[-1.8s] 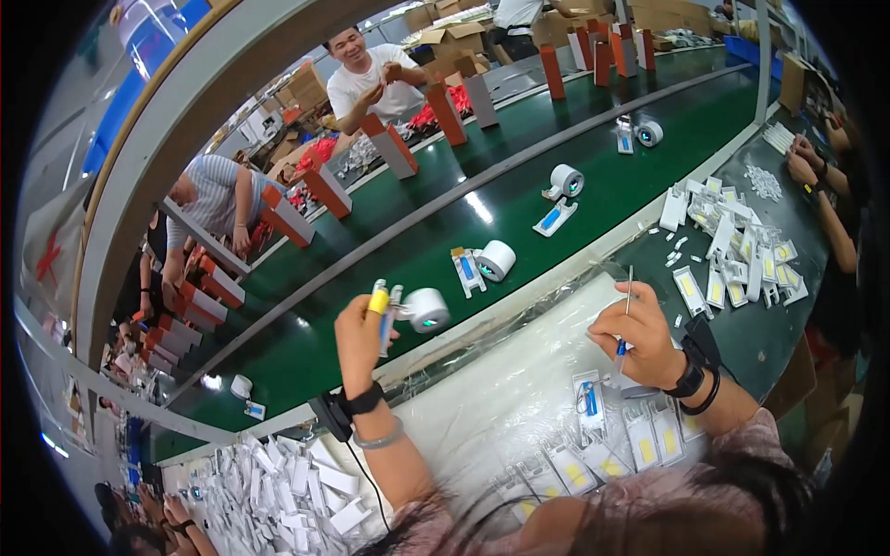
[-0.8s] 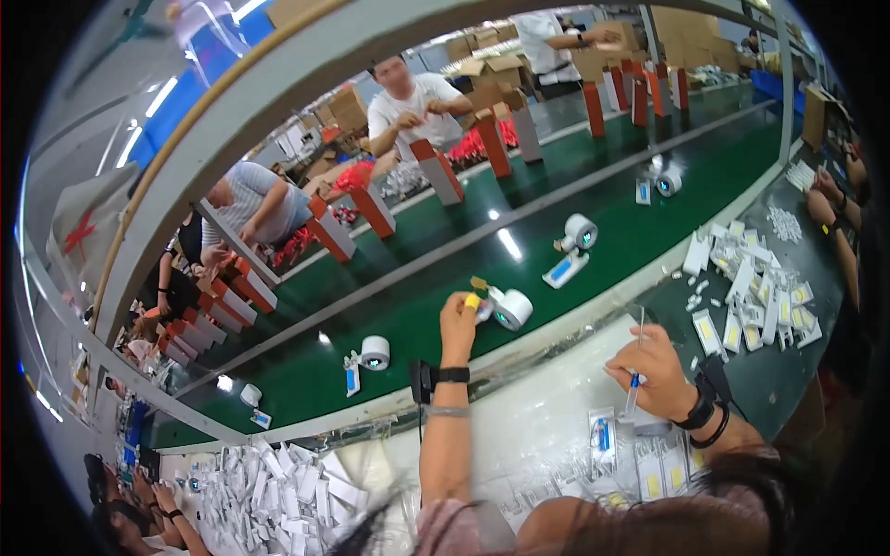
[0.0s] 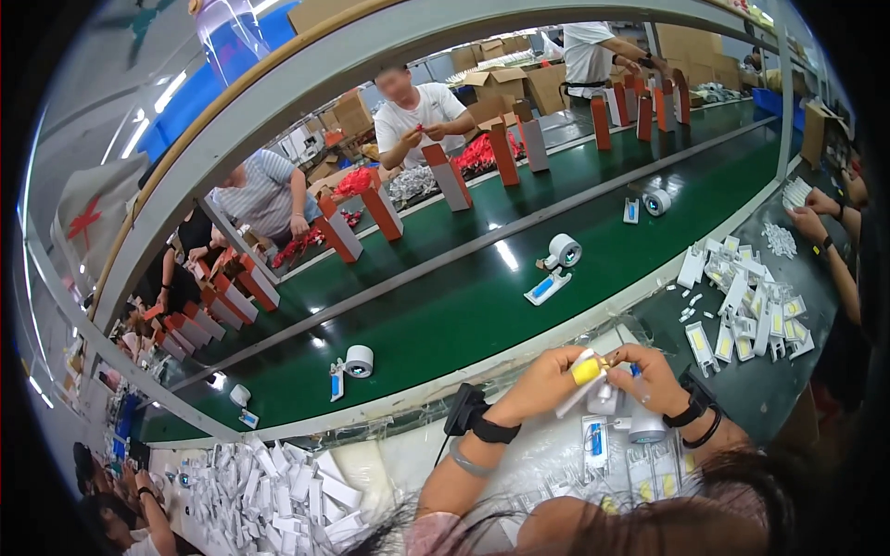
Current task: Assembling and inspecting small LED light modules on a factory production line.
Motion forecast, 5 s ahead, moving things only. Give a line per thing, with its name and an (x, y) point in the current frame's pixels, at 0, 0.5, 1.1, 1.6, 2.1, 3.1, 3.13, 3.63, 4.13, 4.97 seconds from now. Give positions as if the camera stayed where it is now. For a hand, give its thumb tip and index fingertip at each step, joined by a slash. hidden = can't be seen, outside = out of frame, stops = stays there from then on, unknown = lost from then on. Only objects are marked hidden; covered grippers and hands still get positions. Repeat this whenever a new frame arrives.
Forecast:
blue and clear handled screwdriver: (633, 370) (641, 367) (656, 365) (654, 378) (657, 379) (661, 364) stops
white LED lamp assembly with blue battery: (591, 386) (597, 368) (607, 352) (621, 352) (624, 353) (632, 349) (632, 350) (639, 348) (640, 350) (459, 321)
left hand: (597, 382)/(602, 365) (564, 360)/(573, 328) (589, 368)/(598, 346) (598, 387)/(609, 354) (605, 393)/(615, 353) (623, 367)/(618, 343) (624, 368)/(620, 345) (632, 379)/(629, 343) (631, 377)/(629, 350) (428, 327)/(428, 334)
right hand: (608, 382)/(604, 369) (617, 375)/(609, 379) (629, 363)/(637, 359) (623, 375)/(628, 368) (626, 378)/(630, 371) (637, 366)/(638, 361) (639, 366)/(638, 361) (647, 363)/(641, 357) (645, 368)/(641, 362) (638, 366)/(642, 358)

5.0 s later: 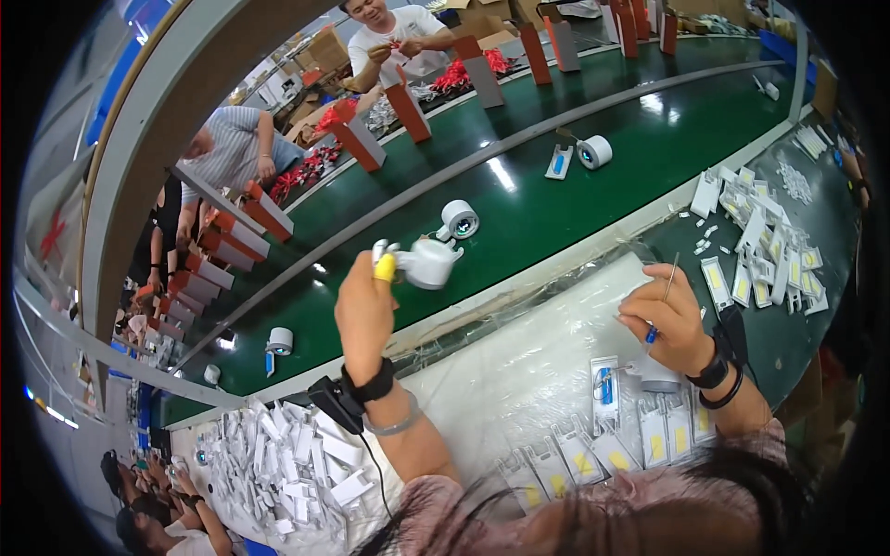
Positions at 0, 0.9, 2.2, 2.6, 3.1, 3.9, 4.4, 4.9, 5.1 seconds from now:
blue and clear handled screwdriver: (656, 322) (636, 322) (656, 306) (657, 319) (662, 320) (667, 312) (661, 311) (664, 300) (666, 296)
white LED lamp assembly with blue battery: (410, 263) (296, 351) stops
white LED lamp assembly with blue battery: (456, 225) (450, 252) (614, 286) (626, 294) (635, 295) (637, 295) (636, 291) (465, 273) (411, 273)
left hand: (387, 266)/(388, 273) (479, 265)/(470, 235) (581, 286)/(590, 271) (596, 317)/(603, 283) (601, 327)/(614, 285) (620, 318)/(621, 285) (610, 304)/(617, 290) (395, 281)/(393, 280) (375, 272)/(368, 265)
right hand: (627, 318)/(631, 312) (620, 321)/(619, 313) (625, 300)/(634, 294) (623, 311)/(629, 302) (629, 314)/(633, 307) (634, 311)/(640, 303) (631, 309)/(634, 301) (637, 295)/(639, 288) (638, 293)/(641, 287)

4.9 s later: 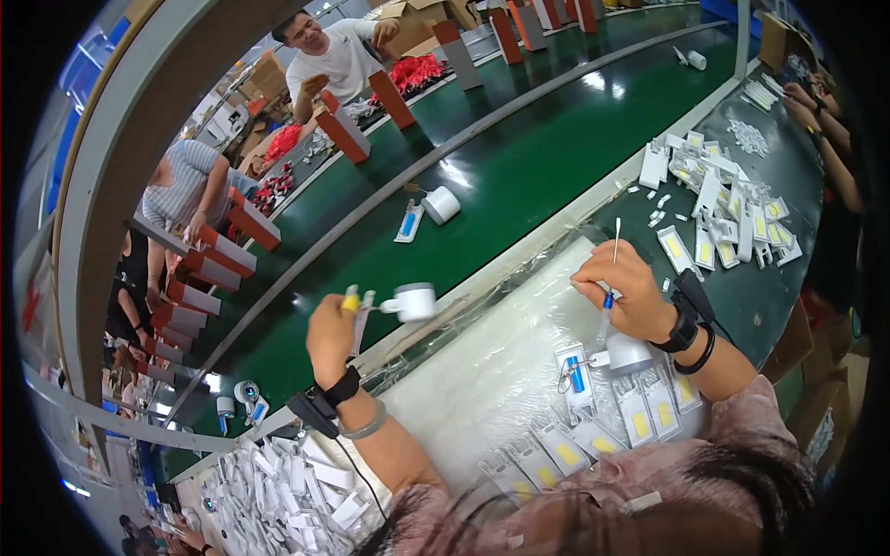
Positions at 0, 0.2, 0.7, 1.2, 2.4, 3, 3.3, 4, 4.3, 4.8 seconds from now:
blue and clear handled screwdriver: (610, 289) (612, 284) (816, 250) (648, 241) (615, 285) (616, 259) (613, 268) (617, 290) stops
white LED lamp assembly with blue battery: (388, 306) (342, 310) (324, 346) stops
white LED lamp assembly with blue battery: (427, 213) (427, 213) (419, 216) (423, 221) (552, 280) (562, 267) (563, 272) (576, 280) stops
left hand: (349, 304)/(348, 303) (330, 298)/(323, 291) (414, 219)/(401, 212) (419, 258)/(404, 227) (536, 294)/(524, 266) (542, 289)/(546, 265) (549, 294)/(545, 265) (571, 311)/(560, 276) (575, 311)/(561, 276) (576, 303)/(565, 279)
right hand: (581, 288)/(582, 281) (583, 285)/(585, 279) (782, 197)/(766, 157) (616, 241)/(607, 225) (588, 306)/(573, 299) (585, 278)/(593, 267) (584, 283)/(583, 266) (585, 293)/(586, 285) stops

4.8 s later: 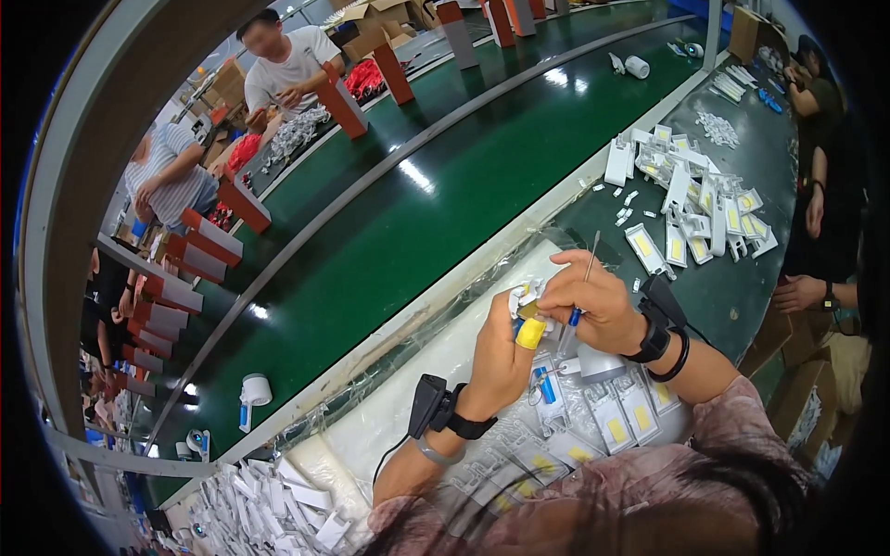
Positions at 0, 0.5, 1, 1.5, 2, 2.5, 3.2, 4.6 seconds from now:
blue and clear handled screwdriver: (577, 309) (576, 313) (567, 360) (572, 312) (582, 270) (588, 279) (582, 314) (583, 322)
white LED lamp assembly with blue battery: (530, 307) (532, 309) (381, 283) (327, 315) stops
white LED lamp assembly with blue battery: (566, 374) (566, 374) (556, 383) (544, 348) (552, 306) (510, 300) (522, 316) (528, 326)
left hand: (538, 322)/(526, 296) (532, 318)/(529, 304) (362, 284)/(361, 289) (507, 367)/(513, 299) (542, 328)/(518, 271) (506, 298)/(514, 287) (523, 329)/(519, 288) (530, 341)/(530, 298)
right hand: (546, 312)/(545, 306) (547, 313)/(547, 308) (557, 384)/(550, 365) (550, 334)/(552, 328) (548, 279)/(552, 276) (552, 289)/(560, 278) (543, 318)/(547, 308) (548, 326)/(547, 321)

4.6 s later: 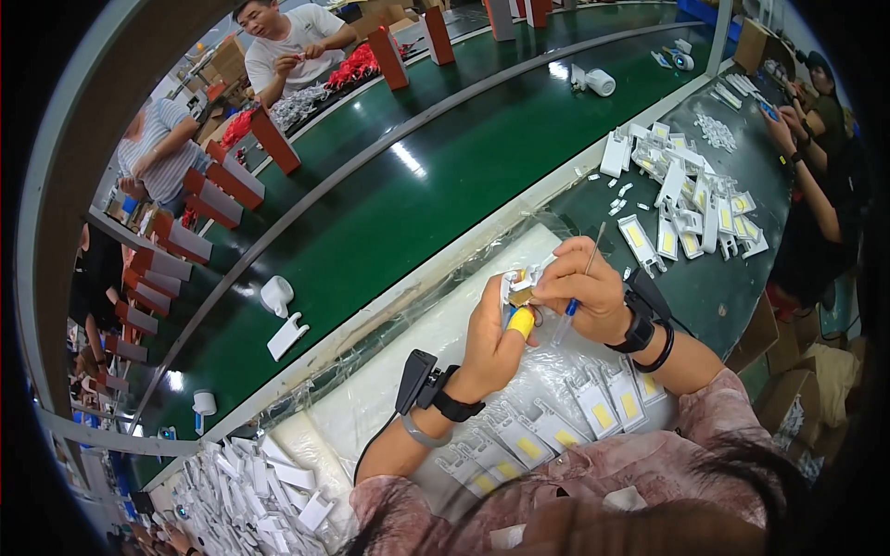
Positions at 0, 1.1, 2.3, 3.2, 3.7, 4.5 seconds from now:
blue and clear handled screwdriver: (576, 299) (573, 309) (570, 277) (545, 116) (529, 119) (563, 300)
white LED lamp assembly with blue battery: (521, 295) (523, 308) (381, 267) (221, 381) stops
white LED lamp assembly with blue battery: (592, 81) (592, 81) (592, 81) (537, 96) (533, 144) (490, 352)
left hand: (522, 316)/(524, 273) (531, 310)/(525, 276) (350, 263)/(345, 252) (397, 309)/(392, 286) (415, 303)/(406, 279) (496, 321)/(493, 291)
right hand: (540, 301)/(540, 294) (547, 306)/(540, 302) (541, 277)/(540, 262) (543, 109)/(539, 102) (523, 124)/(521, 120) (530, 315)/(525, 315)

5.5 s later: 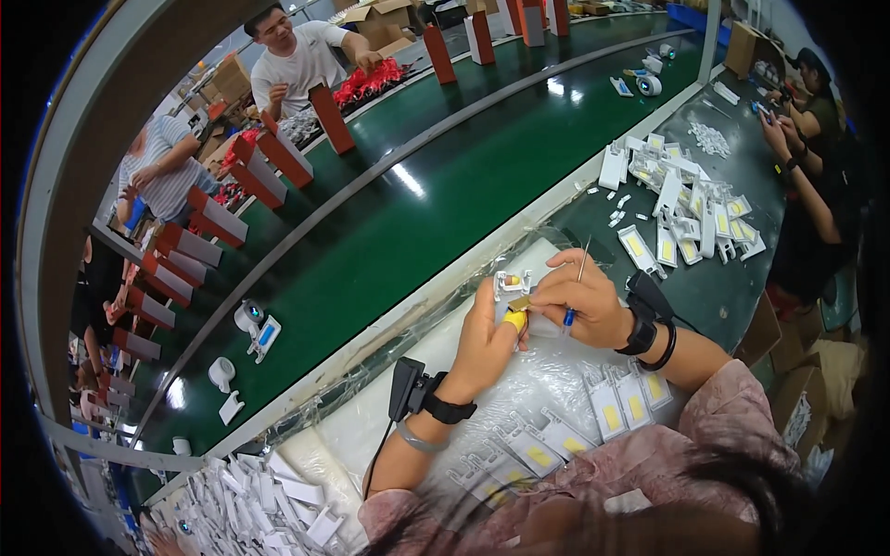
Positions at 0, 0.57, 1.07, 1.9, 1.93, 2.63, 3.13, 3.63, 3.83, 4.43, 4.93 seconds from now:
blue and clear handled screwdriver: (572, 309) (572, 312) (570, 311) (558, 321) (557, 324) (556, 326) (543, 327) (532, 320) (535, 322) (524, 327) (557, 183)
white LED lamp assembly with blue battery: (517, 296) (519, 303) (516, 306) (512, 316) (512, 316) (512, 320) (477, 313) (328, 333) (332, 332) (303, 319) (278, 344)
left hand: (512, 314)/(514, 280) (520, 325)/(518, 297) (519, 326)/(516, 299) (516, 321)/(510, 301) (516, 321)/(511, 301) (516, 325)/(512, 307) (452, 300)/(460, 297) (279, 329)/(273, 318) (329, 332)/(338, 338) (298, 331)/(296, 323) (321, 326)/(321, 308)
right hand: (538, 307)/(540, 300) (536, 313)/(535, 307) (532, 312)/(532, 306) (530, 318)/(525, 316) (531, 317)/(525, 315) (528, 322)/(525, 321) (519, 319)/(515, 306) (520, 328)/(508, 316) (525, 328)/(513, 321) (517, 329)/(507, 321) (560, 197)/(554, 185)

